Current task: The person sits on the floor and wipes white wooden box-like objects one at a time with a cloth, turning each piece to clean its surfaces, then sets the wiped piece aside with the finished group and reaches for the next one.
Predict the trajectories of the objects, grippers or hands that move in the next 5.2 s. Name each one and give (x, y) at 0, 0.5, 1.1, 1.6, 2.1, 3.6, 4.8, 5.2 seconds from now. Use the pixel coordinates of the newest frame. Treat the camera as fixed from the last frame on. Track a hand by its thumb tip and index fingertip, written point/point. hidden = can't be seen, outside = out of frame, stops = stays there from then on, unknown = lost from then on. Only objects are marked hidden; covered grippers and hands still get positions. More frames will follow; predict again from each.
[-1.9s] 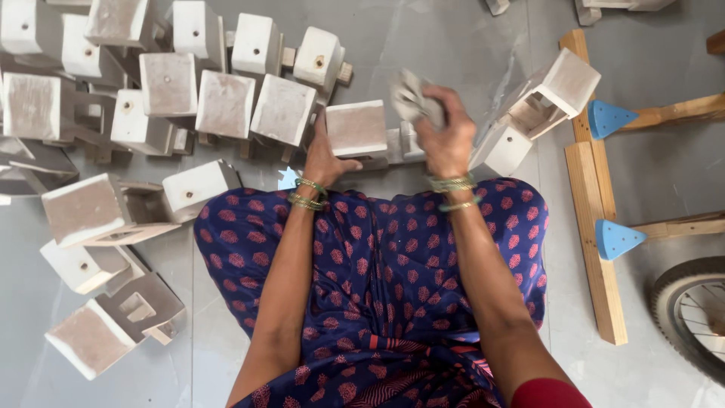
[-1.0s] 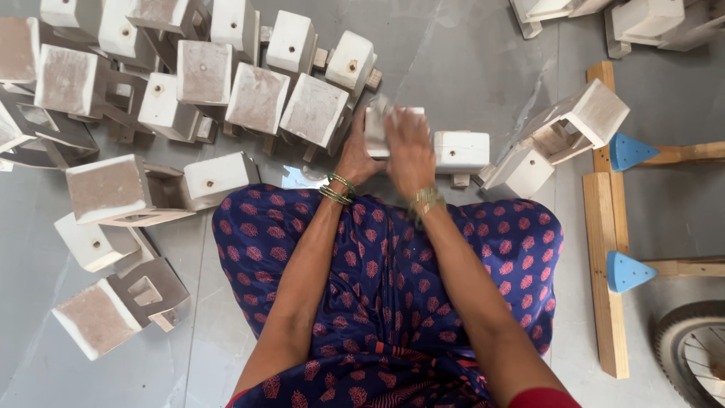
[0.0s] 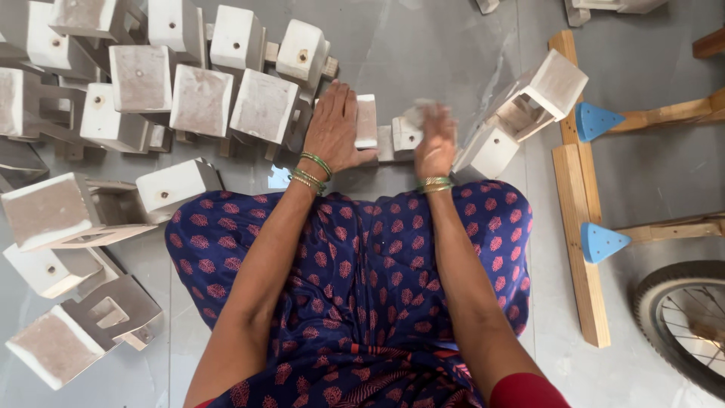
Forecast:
crumpled off-white cloth: (421, 116) (438, 108) (398, 134) (402, 126) (419, 117) (426, 120) (326, 128) (321, 116)
left hand: (378, 149)/(351, 88) (380, 155)/(366, 89) (375, 126)/(332, 79) (377, 123)/(329, 75) (373, 122)/(329, 77) (383, 147)/(361, 76) (359, 150)/(331, 106) (355, 158)/(331, 108)
right hand: (425, 133)/(421, 98) (440, 116)/(448, 92) (397, 132)/(409, 111) (401, 127)/(416, 111) (403, 123)/(417, 110) (428, 130)/(436, 112) (354, 159)/(334, 127) (342, 154)/(321, 129)

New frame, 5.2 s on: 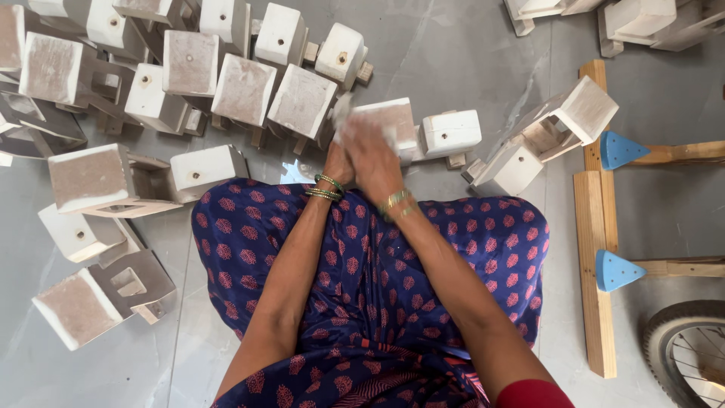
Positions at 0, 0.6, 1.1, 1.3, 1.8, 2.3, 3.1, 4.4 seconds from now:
white and brown wooden toy vehicle body: (403, 131) (403, 149) (418, 160) (417, 160) (416, 164) (415, 167) (418, 168) (409, 164)
crumpled off-white cloth: (349, 118) (454, 139) (403, 167) (399, 171) (424, 148) (385, 133) (380, 143) (484, 136)
left hand: (377, 162)/(359, 112) (376, 167)/(375, 151) (379, 206)/(380, 185) (379, 204)/(379, 189) (379, 205)/(380, 175) (382, 210)/(383, 183) (382, 212)/(382, 186) (381, 204)/(375, 190)
right hand: (365, 157)/(347, 130) (474, 154)/(471, 130) (406, 187)/(389, 167) (415, 199)/(393, 180) (442, 154)/(424, 136) (396, 145)/(377, 136) (395, 160)/(372, 143) (482, 144)/(484, 135)

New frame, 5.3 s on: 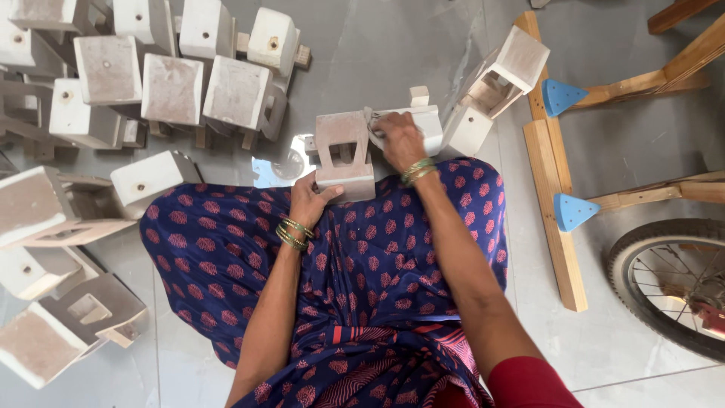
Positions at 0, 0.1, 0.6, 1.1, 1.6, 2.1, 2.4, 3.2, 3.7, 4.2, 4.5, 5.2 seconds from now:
white and brown wooden toy vehicle body: (364, 147) (363, 147) (364, 145) (358, 145) (352, 129) (351, 129) (351, 125) (359, 122) (365, 121) (363, 120) (364, 123) (361, 127)
crumpled off-white cloth: (375, 125) (396, 122) (434, 89) (438, 119) (420, 137) (411, 111) (408, 109) (341, 86) (337, 94) (340, 101) (329, 129) (388, 112)
left hand: (341, 189)/(334, 175) (341, 190)/(334, 176) (341, 189)/(333, 175) (334, 181)/(325, 169) (322, 132)/(313, 138) (327, 114)/(306, 123) (329, 107)/(309, 114) (277, 102)/(323, 100) (267, 116)/(326, 109) (287, 115)/(320, 107) (329, 150)/(296, 103) (313, 136)/(315, 121)
right hand: (395, 137)/(382, 128) (415, 129)/(401, 121) (443, 104)/(436, 93) (448, 121)/(441, 107) (441, 136)/(434, 120) (400, 125)/(400, 82) (405, 131)/(399, 96) (352, 113)/(341, 88) (342, 129)/(325, 97) (346, 141)/(326, 107) (354, 151)/(330, 134) (394, 130)/(404, 106)

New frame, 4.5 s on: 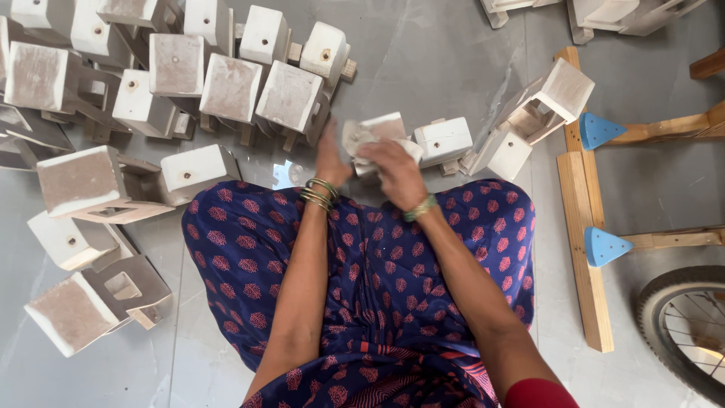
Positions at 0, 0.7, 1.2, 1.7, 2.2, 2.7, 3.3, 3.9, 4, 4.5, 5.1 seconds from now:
crumpled off-white cloth: (365, 141) (425, 129) (392, 97) (392, 112) (416, 114) (393, 146) (406, 156) (404, 173) (393, 166) (403, 186) (412, 164)
left hand: (360, 161)/(334, 113) (347, 145)/(351, 131) (347, 144)/(345, 131) (347, 144)/(344, 136) (347, 140)/(341, 133) (344, 142)/(340, 135) (341, 143)/(335, 135) (338, 141)/(333, 136) (339, 141)/(334, 136) (339, 143)/(334, 137) (332, 144)/(331, 138)
right hand: (386, 163)/(365, 145) (429, 147)/(442, 125) (392, 136)/(387, 108) (385, 140)/(382, 118) (415, 140)/(420, 114) (394, 156)/(400, 135) (402, 170)/(408, 149) (399, 185)/(401, 168) (392, 183)/(391, 165) (409, 194)/(409, 178) (416, 167)/(422, 154)

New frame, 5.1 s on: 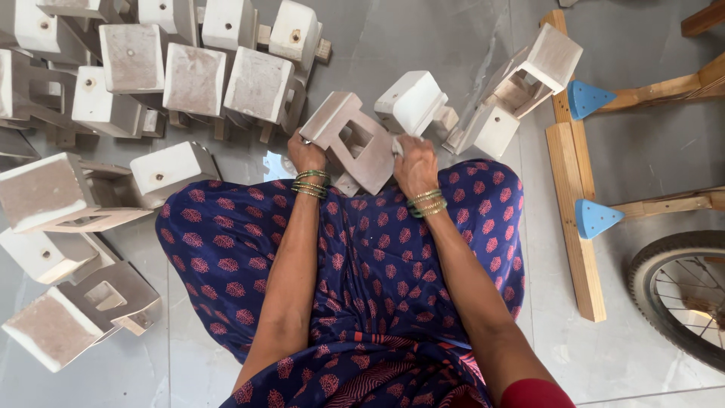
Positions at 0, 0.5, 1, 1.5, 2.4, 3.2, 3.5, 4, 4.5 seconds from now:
crumpled off-white cloth: (399, 146) (412, 153) (408, 150) (447, 106) (401, 154) (406, 118) (393, 148) hidden hidden
left hand: (315, 131)/(313, 125) (316, 128)/(313, 124) (313, 130)/(312, 123) (313, 128)/(312, 121) (318, 127)/(318, 118) (315, 128)/(316, 112) (382, 145)/(337, 107) (389, 128)/(355, 86) (379, 139)/(329, 86)
right hand: (403, 149)/(408, 135) (414, 158)/(409, 147) (415, 156)/(405, 143) (449, 106)/(456, 91) (409, 151)/(412, 139) (421, 136)/(412, 112) (413, 143)/(398, 125) (418, 92)/(421, 93) (417, 136)/(415, 138)

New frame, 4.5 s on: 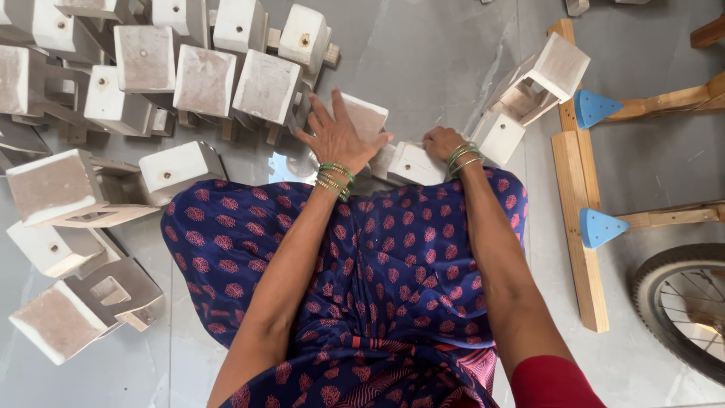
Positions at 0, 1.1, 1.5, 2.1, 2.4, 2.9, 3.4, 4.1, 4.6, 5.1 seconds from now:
crumpled off-white cloth: hidden (376, 87) (379, 116) (367, 100) (382, 115) (376, 114) (328, 105) (371, 115) (345, 105) (376, 113)
left hand: (385, 143)/(337, 89) (359, 169)/(311, 103) stops
right hand: (423, 141)/(420, 143) (396, 86)/(382, 71) (390, 125)/(384, 114) (380, 108)/(374, 96) (397, 122)/(387, 113) (399, 121)/(389, 113) (351, 106)/(340, 98) (397, 123)/(382, 113) (367, 117)/(354, 109) (404, 127)/(388, 118)

